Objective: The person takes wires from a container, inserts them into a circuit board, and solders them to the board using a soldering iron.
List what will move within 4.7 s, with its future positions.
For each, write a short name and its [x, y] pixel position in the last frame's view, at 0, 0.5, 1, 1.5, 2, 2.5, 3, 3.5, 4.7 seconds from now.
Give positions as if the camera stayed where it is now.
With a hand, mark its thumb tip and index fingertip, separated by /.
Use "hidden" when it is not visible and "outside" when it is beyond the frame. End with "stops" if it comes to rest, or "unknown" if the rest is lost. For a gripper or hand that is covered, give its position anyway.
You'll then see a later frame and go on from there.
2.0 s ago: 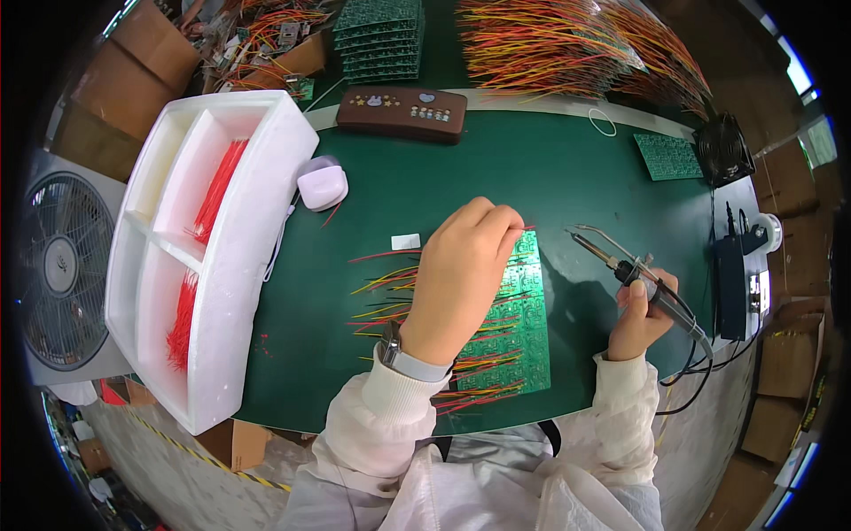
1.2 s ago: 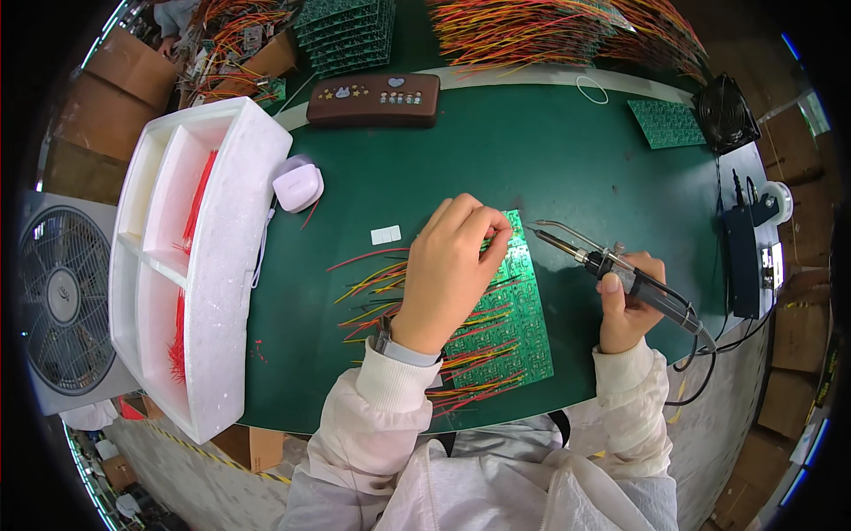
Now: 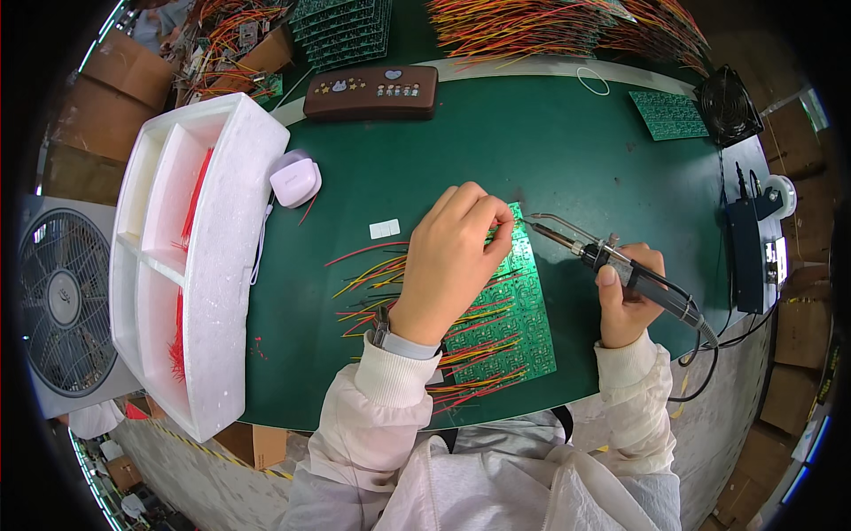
soldering iron with solder feeder: hidden [621, 268] [618, 267] [618, 267] [619, 267] [622, 267] [620, 267] [616, 266] [659, 239]

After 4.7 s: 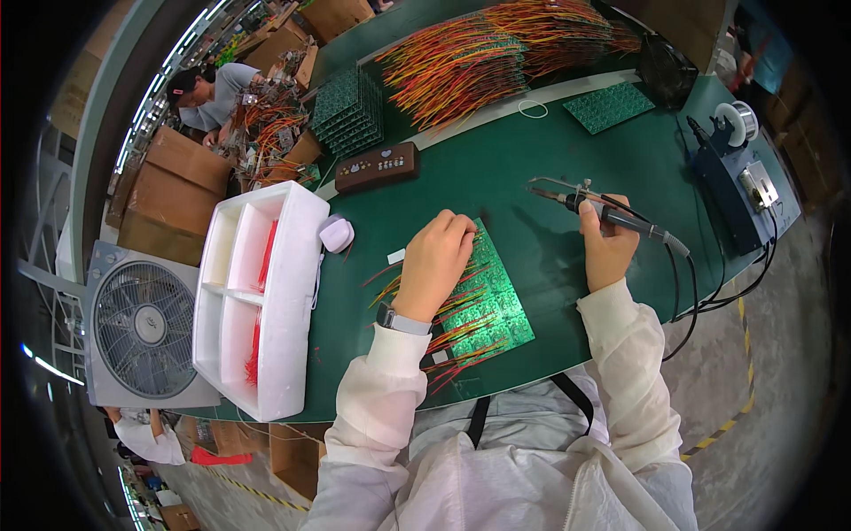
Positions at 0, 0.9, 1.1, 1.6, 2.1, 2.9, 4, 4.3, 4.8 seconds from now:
soldering iron with solder feeder: [605, 211] [576, 233] [574, 236] [570, 238] stops
right hand: [582, 207]/[590, 202] [556, 237]/[568, 228] [557, 239]/[573, 231] [556, 240]/[574, 233] [548, 245]/[564, 231] stops

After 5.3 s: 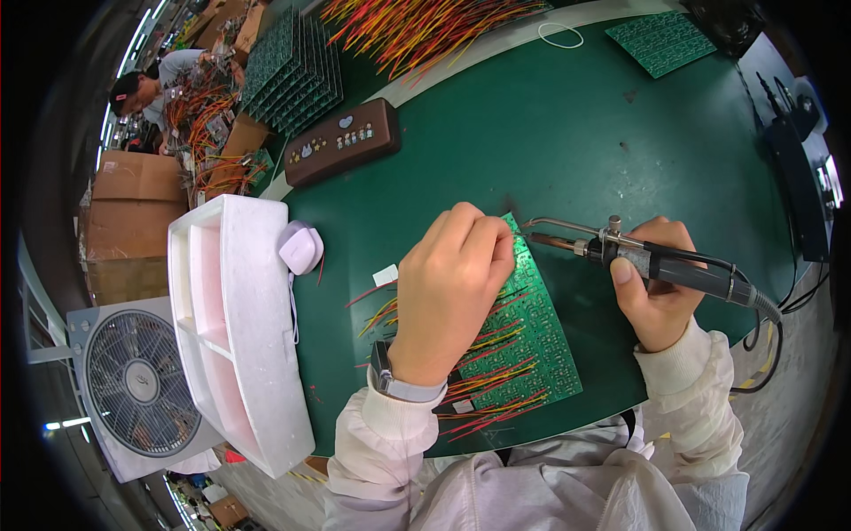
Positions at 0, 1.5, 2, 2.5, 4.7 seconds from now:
soldering iron with solder feeder: [634, 258] [635, 259] [648, 248] [651, 242] [674, 180]
green circuit board panel with wires: [508, 321] [508, 321] [508, 321] [508, 321] [490, 335]
left hand: [492, 241]/[492, 237] [493, 241]/[492, 240] [491, 241]/[490, 240] [497, 242]/[495, 240] [549, 402]/[547, 387]
right hand: [612, 265]/[633, 245] [610, 266]/[633, 247] [626, 256]/[644, 237] [627, 246]/[642, 231] [664, 172]/[661, 162]

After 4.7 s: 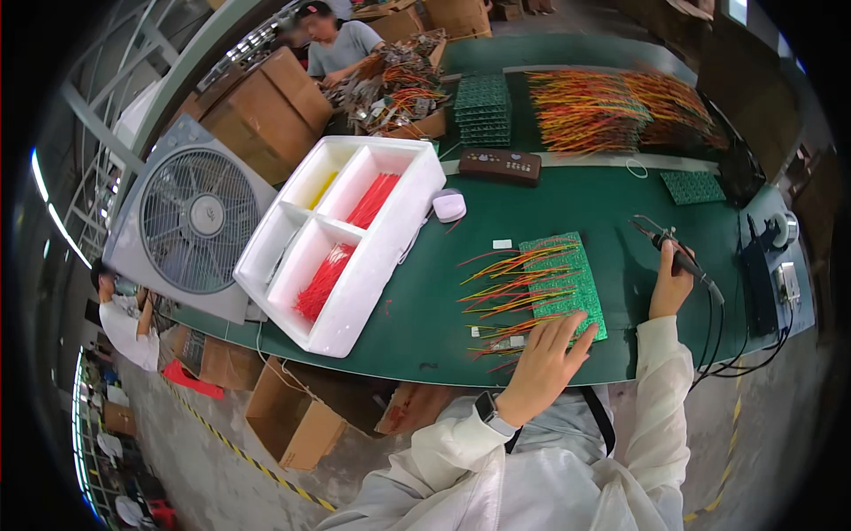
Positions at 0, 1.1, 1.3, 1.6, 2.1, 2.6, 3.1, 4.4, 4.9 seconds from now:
soldering iron with solder feeder: [673, 251] [672, 275] [673, 276] [671, 277] [669, 278] [663, 264] hidden [645, 300] [640, 304]
green circuit board panel with wires: [562, 287] [547, 292] [549, 293] [541, 294] stops
left hand: [576, 357]/[587, 327] [559, 351]/[561, 322] [559, 352]/[563, 321] [545, 347]/[547, 307] [343, 179]/[344, 179] [349, 175]/[350, 176] [322, 159]/[318, 155] [555, 283]/[554, 275] [552, 284]/[553, 276]
right hand: [668, 243]/[668, 242] [662, 265]/[663, 267] [664, 266]/[663, 268] [665, 267]/[664, 269] [662, 269]/[663, 273] [672, 268]/[668, 273] [663, 274]/[667, 266] [637, 294]/[645, 297] [632, 295]/[639, 303]

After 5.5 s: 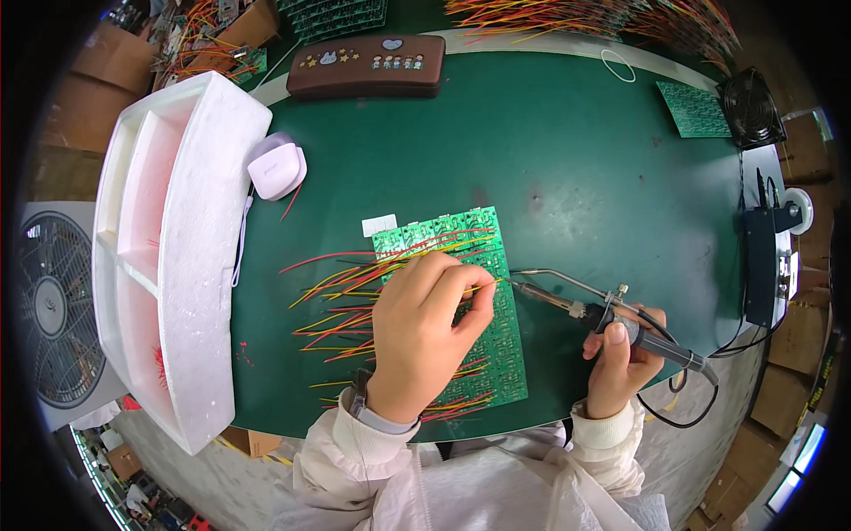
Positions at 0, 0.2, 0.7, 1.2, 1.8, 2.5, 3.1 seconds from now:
soldering iron with solder feeder: [621, 327] [619, 329] [607, 352] [606, 350] [636, 336] [629, 311] [628, 307]
yellow wire: [476, 287] [475, 286] [476, 288] [495, 279] [486, 283] hidden hidden
left hand: [476, 289]/[477, 284] [474, 288]/[476, 282] [475, 290]/[479, 283] [478, 292]/[484, 281] [476, 295]/[483, 279] [198, 172]/[199, 157] [193, 164]/[194, 160]
right hand: [613, 322]/[618, 315] [610, 325]/[620, 319] [575, 361]/[613, 338] [577, 359]/[612, 335] [630, 342]/[643, 324] [608, 310]/[628, 295] [616, 306]/[629, 290]

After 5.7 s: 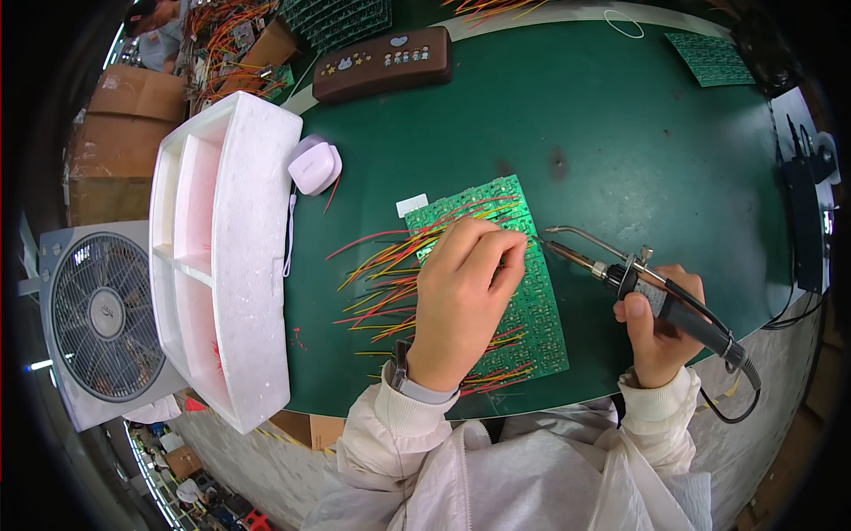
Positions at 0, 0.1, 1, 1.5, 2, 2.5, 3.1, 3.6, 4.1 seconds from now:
soldering iron with solder feeder: [645, 292] [640, 296] [663, 302] [680, 282] [683, 267] [683, 260] [681, 256] stops
green circuit board panel with wires: [500, 285] [500, 285] [500, 285] [500, 285] [494, 279] [474, 272] [480, 268] stops
right hand: [624, 296]/[646, 282] [616, 305]/[645, 284] [636, 315]/[673, 287] [671, 285]/[688, 271] [673, 263]/[686, 250] [672, 257]/[679, 242] [673, 253]/[678, 239] [672, 248]/[677, 236] [678, 246]/[680, 237]

